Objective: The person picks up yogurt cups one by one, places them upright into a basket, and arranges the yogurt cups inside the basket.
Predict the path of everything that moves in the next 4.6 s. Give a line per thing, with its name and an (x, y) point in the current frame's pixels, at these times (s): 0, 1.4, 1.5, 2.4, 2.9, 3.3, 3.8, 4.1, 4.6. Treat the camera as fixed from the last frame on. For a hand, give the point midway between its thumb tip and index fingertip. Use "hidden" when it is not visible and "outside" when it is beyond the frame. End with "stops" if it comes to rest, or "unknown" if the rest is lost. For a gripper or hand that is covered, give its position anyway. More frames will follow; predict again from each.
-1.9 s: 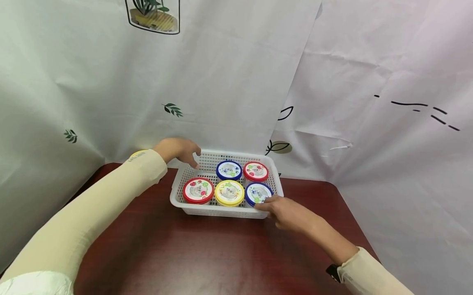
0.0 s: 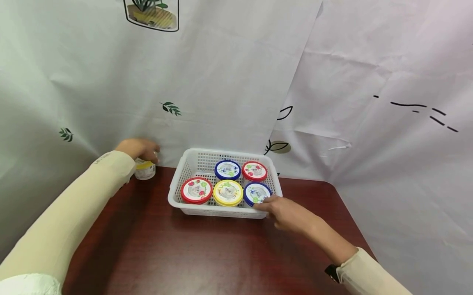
yogurt cup with yellow lid: (144, 166) (145, 166) (146, 166) (150, 170) (152, 170) (154, 169) (160, 162) (163, 158) (167, 156)
left hand: (150, 157) (146, 165) (147, 166) (151, 170) (155, 169) (160, 166) (164, 159) (167, 156) (169, 153)

